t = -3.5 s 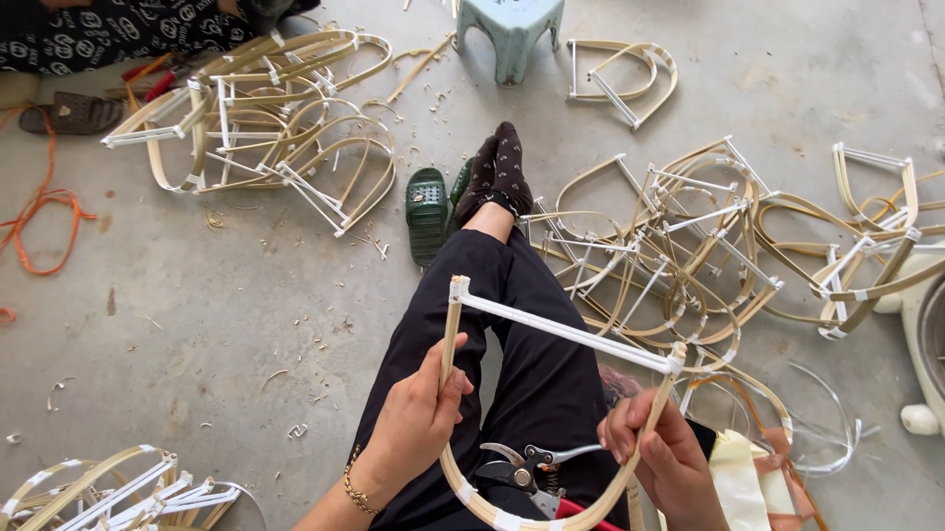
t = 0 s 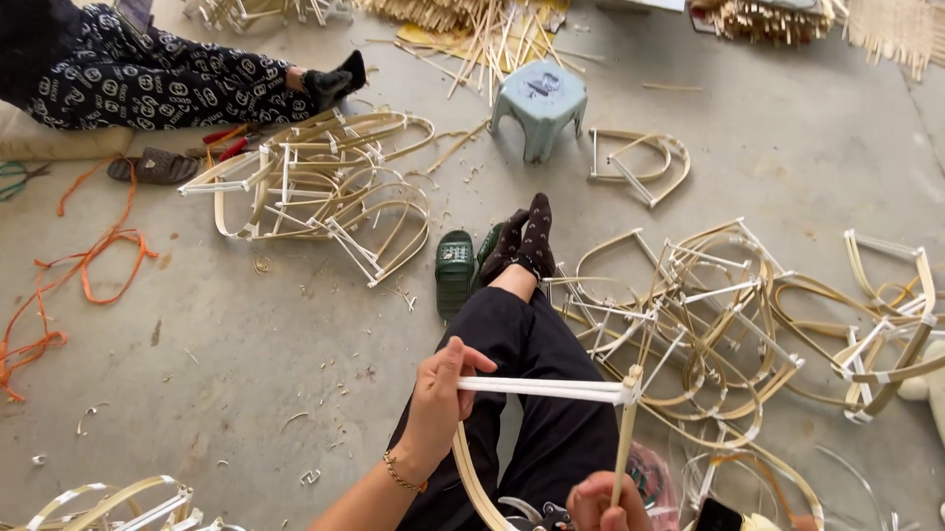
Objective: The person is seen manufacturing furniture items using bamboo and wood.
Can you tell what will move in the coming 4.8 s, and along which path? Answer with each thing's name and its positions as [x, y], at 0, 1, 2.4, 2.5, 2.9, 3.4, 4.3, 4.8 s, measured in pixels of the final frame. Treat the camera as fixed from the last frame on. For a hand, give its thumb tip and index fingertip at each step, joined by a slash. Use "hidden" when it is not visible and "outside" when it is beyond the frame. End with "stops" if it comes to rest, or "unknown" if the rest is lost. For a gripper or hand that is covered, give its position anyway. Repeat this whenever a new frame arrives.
U-shaped bamboo frame with double white crossbar: [543, 442] [393, 446] [518, 520] [517, 518] [520, 522] [530, 526] outside [489, 518]
red-handled pruning shears: [543, 518] [543, 518] [587, 480] [659, 452] [588, 473] [570, 487] [552, 489] [570, 478]
left hand: [451, 342]/[487, 371] [452, 349]/[471, 348] [501, 436]/[500, 440] [496, 434]/[490, 442] [499, 436]/[490, 460] [509, 438]/[510, 465] [504, 443]/[497, 473] [504, 441]/[501, 467]
right hand: [624, 518]/[591, 489] outside/[606, 506] outside outside/[613, 512] outside/[575, 496] outside/[560, 465] [561, 523]/[560, 498] [577, 510]/[575, 477]

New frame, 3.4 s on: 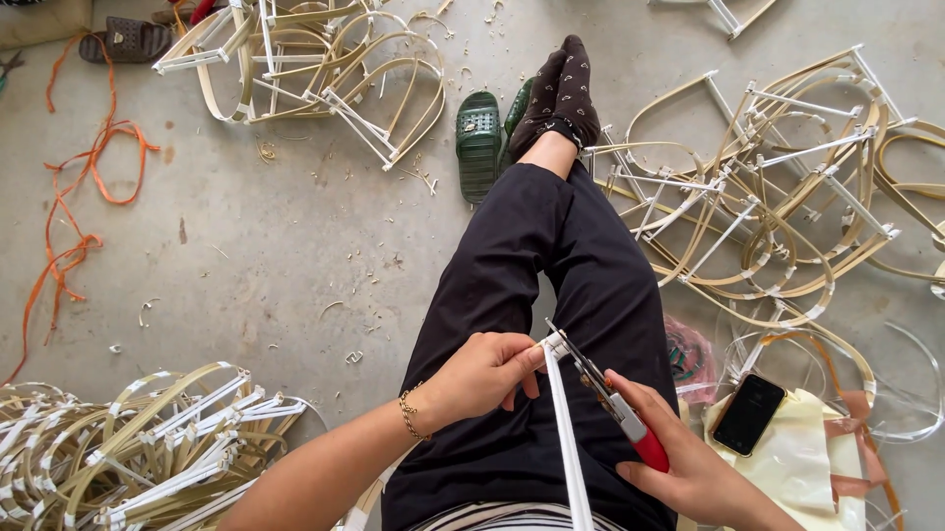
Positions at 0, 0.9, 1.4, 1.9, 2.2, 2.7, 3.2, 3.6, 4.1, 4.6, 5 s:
U-shaped bamboo frame with double white crossbar: [565, 440] [547, 431] [524, 422] [450, 321] [501, 372] [493, 362] [516, 359] [516, 362] [546, 357] [574, 379] [555, 399]
red-handled pruning shears: [613, 401] [596, 384] [613, 386] [577, 416] [586, 432] stops
left hand: [545, 351]/[546, 374] [543, 345]/[535, 374] [541, 346]/[538, 371] [477, 234]/[495, 241] [511, 260]/[513, 265] [490, 272]/[486, 270] [506, 267]/[503, 263] [504, 263]/[505, 267] [512, 263]/[516, 260] [555, 287]/[562, 270] [541, 310]/[545, 292]
right hand: [620, 471]/[604, 369] [603, 414]/[604, 390] [620, 420]/[621, 384] [601, 469]/[622, 447] [671, 420]/[658, 405] [685, 420]/[685, 418] [653, 359]/[651, 356] [630, 324]/[629, 316] [617, 319]/[623, 315] [650, 295]/[642, 284] [583, 332]/[583, 314]

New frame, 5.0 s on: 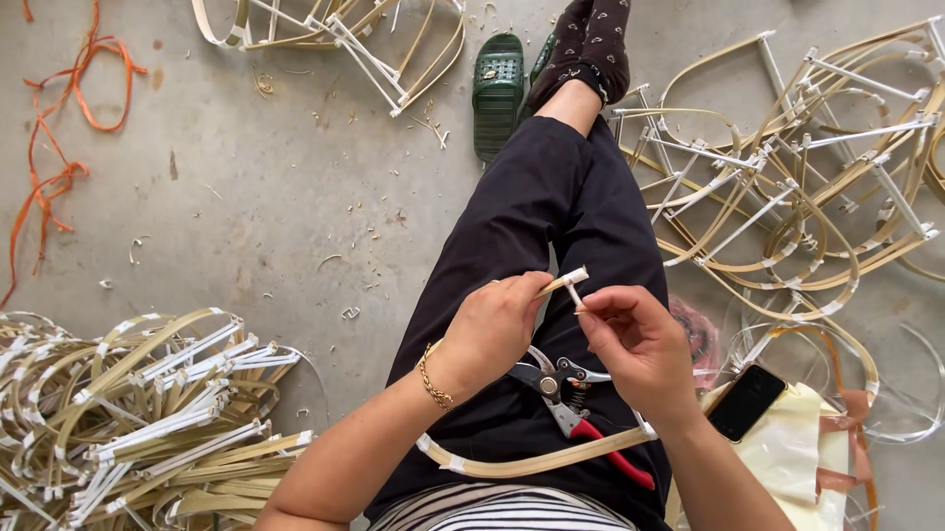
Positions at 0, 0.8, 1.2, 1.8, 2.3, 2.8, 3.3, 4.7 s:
U-shaped bamboo frame with double white crossbar: [546, 391] [507, 330] [465, 367] [461, 412] [495, 421] [495, 416] [477, 416] [515, 431]
left hand: [542, 297]/[548, 278] [467, 261]/[470, 226] [565, 335]/[592, 319] [565, 339]/[578, 374] [572, 346]/[582, 366] [573, 345]/[589, 346] [573, 335]/[582, 367] [586, 360]/[591, 375]
right hand: [584, 324]/[586, 306] [641, 336]/[648, 324] [596, 348]/[598, 336] [602, 344]/[626, 332] [598, 350]/[635, 342] [586, 334]/[609, 334] [602, 341]/[632, 329] [618, 341]/[656, 329]

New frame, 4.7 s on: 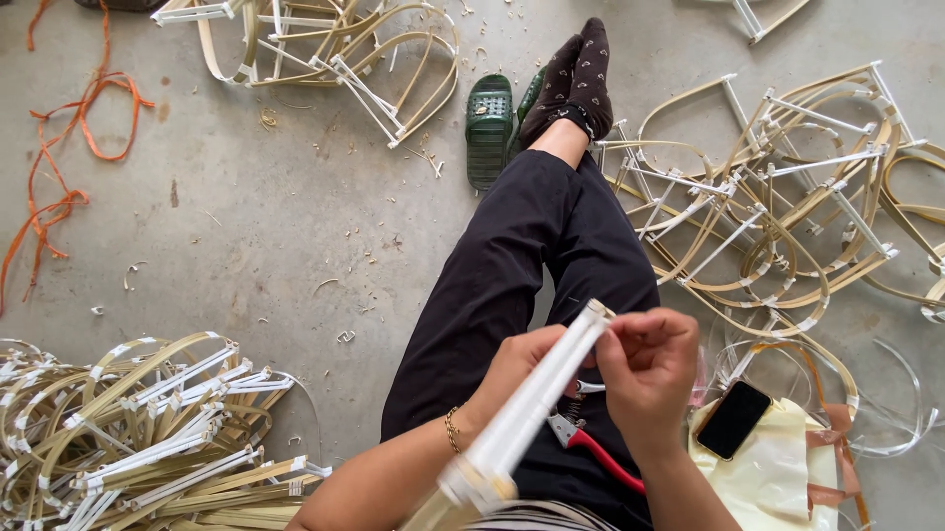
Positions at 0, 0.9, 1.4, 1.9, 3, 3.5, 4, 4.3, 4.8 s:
U-shaped bamboo frame with double white crossbar: [517, 420] [492, 409] [490, 409] [547, 429] [454, 375] [373, 359] [411, 323] [449, 322] [444, 291]
left hand: [582, 349]/[586, 365] [573, 331]/[584, 348] [572, 327]/[586, 349] [579, 330]/[582, 348] [563, 314]/[578, 352] [482, 278]/[502, 307] [483, 267]/[495, 293] [486, 267]/[488, 287] [471, 265]/[475, 289]
right hand: [610, 331]/[644, 318] [603, 331]/[642, 321] [601, 332]/[643, 325] [611, 335]/[650, 323] [620, 324]/[630, 294] [655, 301]/[644, 290] [689, 364]/[688, 360] [655, 318]/[651, 316] [660, 219]/[660, 216]

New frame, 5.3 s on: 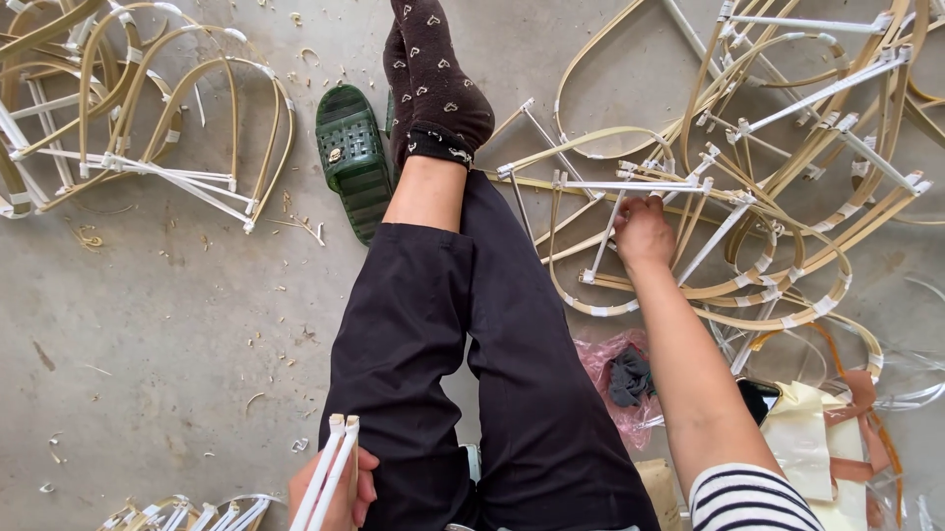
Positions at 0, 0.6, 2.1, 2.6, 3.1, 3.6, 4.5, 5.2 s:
U-shaped bamboo frame with double white crossbar: [328, 479] [328, 489] outside outside outside [346, 510] [350, 457] [353, 451]
thin bamboo loop frame with white crossbar: [620, 240] [620, 240] [620, 240] [620, 240] [620, 240] [649, 248] [621, 177] [637, 160]
left hand: [347, 446]/[370, 466] [356, 438]/[379, 457] [365, 462]/[392, 477] [364, 464]/[393, 475] [375, 459]/[404, 470] [380, 428]/[402, 447] [361, 443]/[376, 462] unknown
right hand: [618, 218]/[624, 207] [626, 213]/[633, 210] [696, 485]/[691, 482] [718, 462]/[715, 455] [659, 352]/[658, 343] [635, 208]/[634, 202] [614, 119]/[612, 115] [599, 132]/[611, 128]

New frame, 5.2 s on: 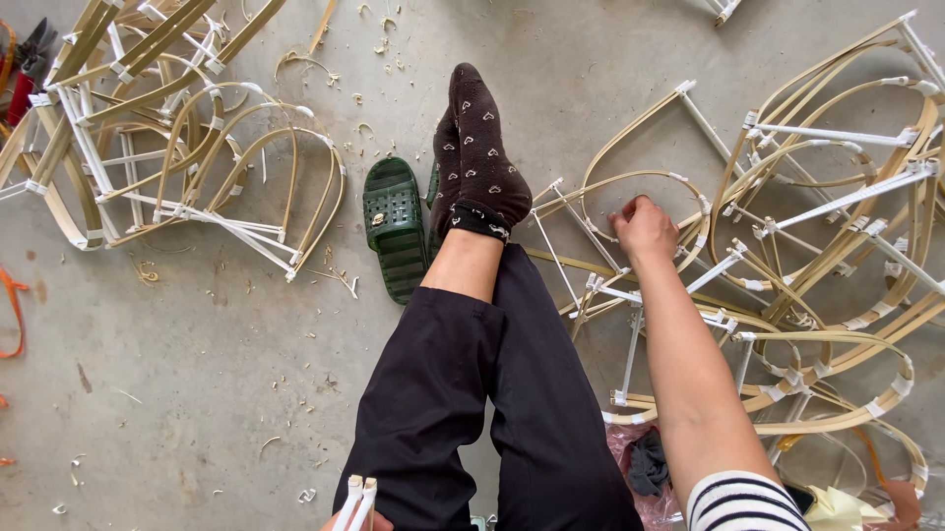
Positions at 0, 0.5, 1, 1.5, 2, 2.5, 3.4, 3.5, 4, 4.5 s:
U-shaped bamboo frame with double white crossbar: [358, 511] [360, 508] outside outside outside outside outside outside outside outside
right hand: [614, 215]/[626, 211] [626, 275]/[627, 266] outside outside outside outside outside outside outside outside

